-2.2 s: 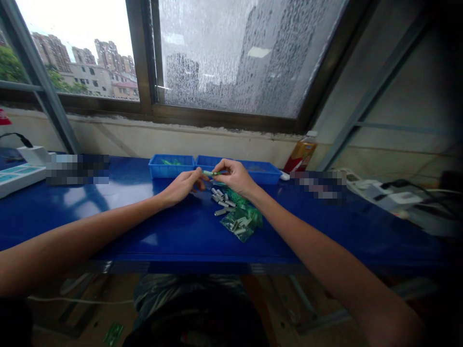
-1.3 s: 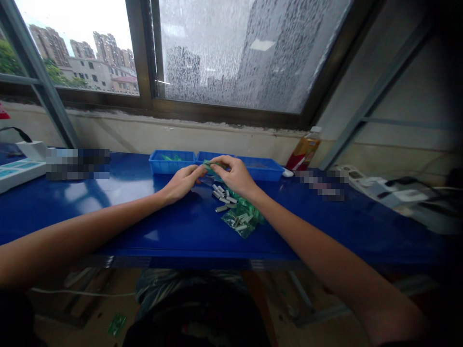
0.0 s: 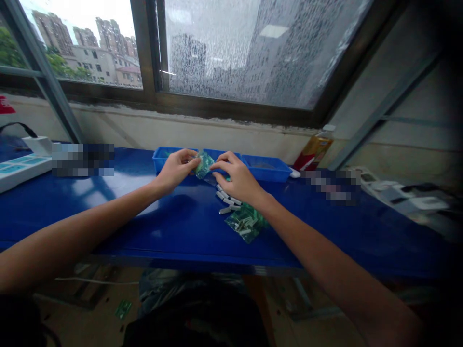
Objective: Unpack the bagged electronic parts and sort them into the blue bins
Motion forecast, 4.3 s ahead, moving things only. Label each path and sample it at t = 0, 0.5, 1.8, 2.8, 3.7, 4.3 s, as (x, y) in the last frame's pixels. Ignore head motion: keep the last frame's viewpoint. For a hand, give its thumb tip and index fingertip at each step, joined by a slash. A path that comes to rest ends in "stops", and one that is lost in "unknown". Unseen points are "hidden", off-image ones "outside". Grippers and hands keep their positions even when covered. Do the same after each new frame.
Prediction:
green plastic bag of parts: (204, 165) (185, 152) (181, 155) (181, 155) (181, 155) hidden
green plastic bag of parts: hidden (242, 189) (209, 164) (210, 157) (211, 164) (205, 163)
left hand: (199, 158)/(199, 156) (186, 152)/(185, 152) (204, 173)/(210, 169) (203, 167)/(204, 168) (204, 162)/(207, 171) (197, 161)/(199, 161)
right hand: (217, 171)/(210, 170) (230, 164)/(226, 164) (214, 161)/(213, 174) (213, 165)/(211, 167) (216, 164)/(214, 166) (210, 161)/(208, 167)

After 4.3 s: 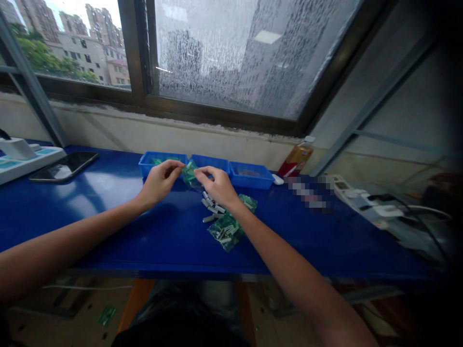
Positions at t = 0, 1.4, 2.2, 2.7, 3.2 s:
green plastic bag of parts: (190, 173) (183, 176) (155, 156) (176, 162) (176, 162)
left hand: (183, 170)/(186, 169) (183, 165)/(183, 177) (149, 150)/(149, 147) (168, 162)/(166, 164) (192, 177)/(191, 184)
right hand: (195, 170)/(194, 175) (196, 178)/(185, 175) (217, 165)/(215, 163) (210, 177)/(208, 175) (211, 176)/(209, 180)

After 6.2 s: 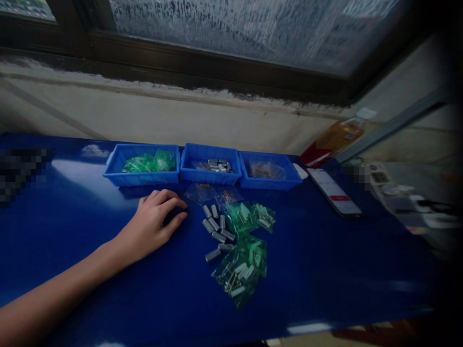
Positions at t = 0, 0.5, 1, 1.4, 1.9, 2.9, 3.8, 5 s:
small clear bag of brass pins: (201, 193) (201, 193) (201, 193) (203, 193) (211, 192) (210, 211) (207, 198) (206, 196)
left hand: (185, 212)/(187, 207) (188, 200)/(182, 191) (186, 193)/(181, 192) (189, 195)/(186, 196) (199, 208)/(199, 207) (202, 212)/(198, 217) (199, 200)/(204, 210) (201, 204)/(210, 207)

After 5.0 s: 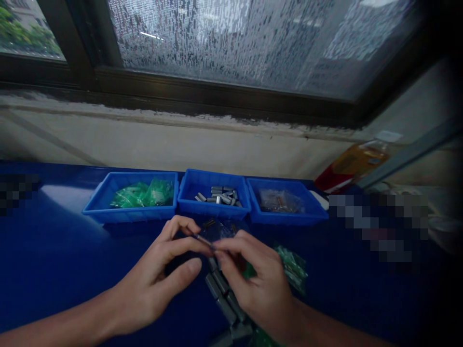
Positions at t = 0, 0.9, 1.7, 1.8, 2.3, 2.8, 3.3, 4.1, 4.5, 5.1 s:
small clear bag of brass pins: (206, 243) (207, 258) (211, 239) (207, 238) (210, 239) (200, 237) (201, 240) (197, 239) (197, 251) (213, 235)
left hand: (200, 257)/(212, 259) (197, 255)/(207, 258) (200, 259)/(198, 253) (200, 258)/(197, 254) (195, 258)/(208, 247) (197, 240)/(193, 250) (190, 246)/(199, 255) (191, 256)/(203, 263) (188, 240)/(198, 246) (197, 259)/(204, 248)
right hand: (222, 249)/(213, 253) (220, 250)/(211, 254) (233, 246)/(228, 239) (218, 246)/(212, 239) (214, 239)/(212, 238) (213, 260)/(201, 260) (212, 254)/(207, 253) (214, 261)/(203, 259) (218, 260)/(201, 256) (225, 236)/(223, 249)

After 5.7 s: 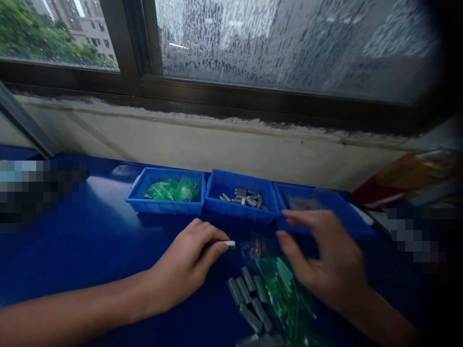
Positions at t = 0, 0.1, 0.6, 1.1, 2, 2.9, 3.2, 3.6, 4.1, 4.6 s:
silver metal cylinder: (228, 244) (228, 244) (234, 254) (236, 253) (252, 194) hidden hidden hidden hidden hidden
silver metal cylinder: (235, 291) (235, 291) (235, 291) (235, 291) (216, 306) (231, 241) (230, 239) (237, 245) (238, 236) (238, 249)
left hand: (225, 244)/(229, 248) (223, 240)/(228, 251) (230, 258)/(230, 255) (232, 259)/(230, 247) (207, 310)/(225, 309) (226, 248)/(226, 244) (229, 254)/(227, 241) (234, 260)/(231, 244) (238, 246)/(235, 243) (235, 260)/(223, 270)
right hand: (281, 229)/(281, 214) (247, 252)/(244, 236) (238, 254)/(238, 259) (240, 255)/(237, 258) (251, 217)/(260, 196) (232, 254)/(234, 241) (238, 251)/(235, 243) (247, 258)/(244, 250) (243, 250)/(247, 256) (244, 270)/(241, 253)

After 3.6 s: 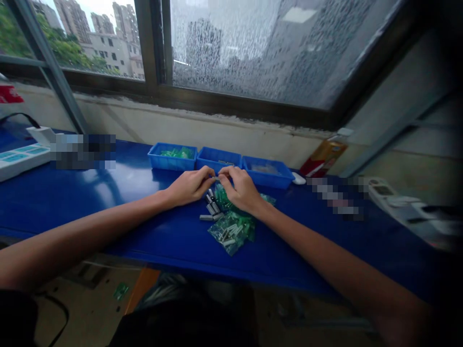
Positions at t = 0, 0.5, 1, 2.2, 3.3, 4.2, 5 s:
left hand: (213, 179)/(213, 176) (216, 171)/(215, 176) (214, 177)/(207, 188) (215, 180)/(215, 179) (216, 183)/(217, 177) (214, 183)/(218, 176) (214, 179)/(213, 178)

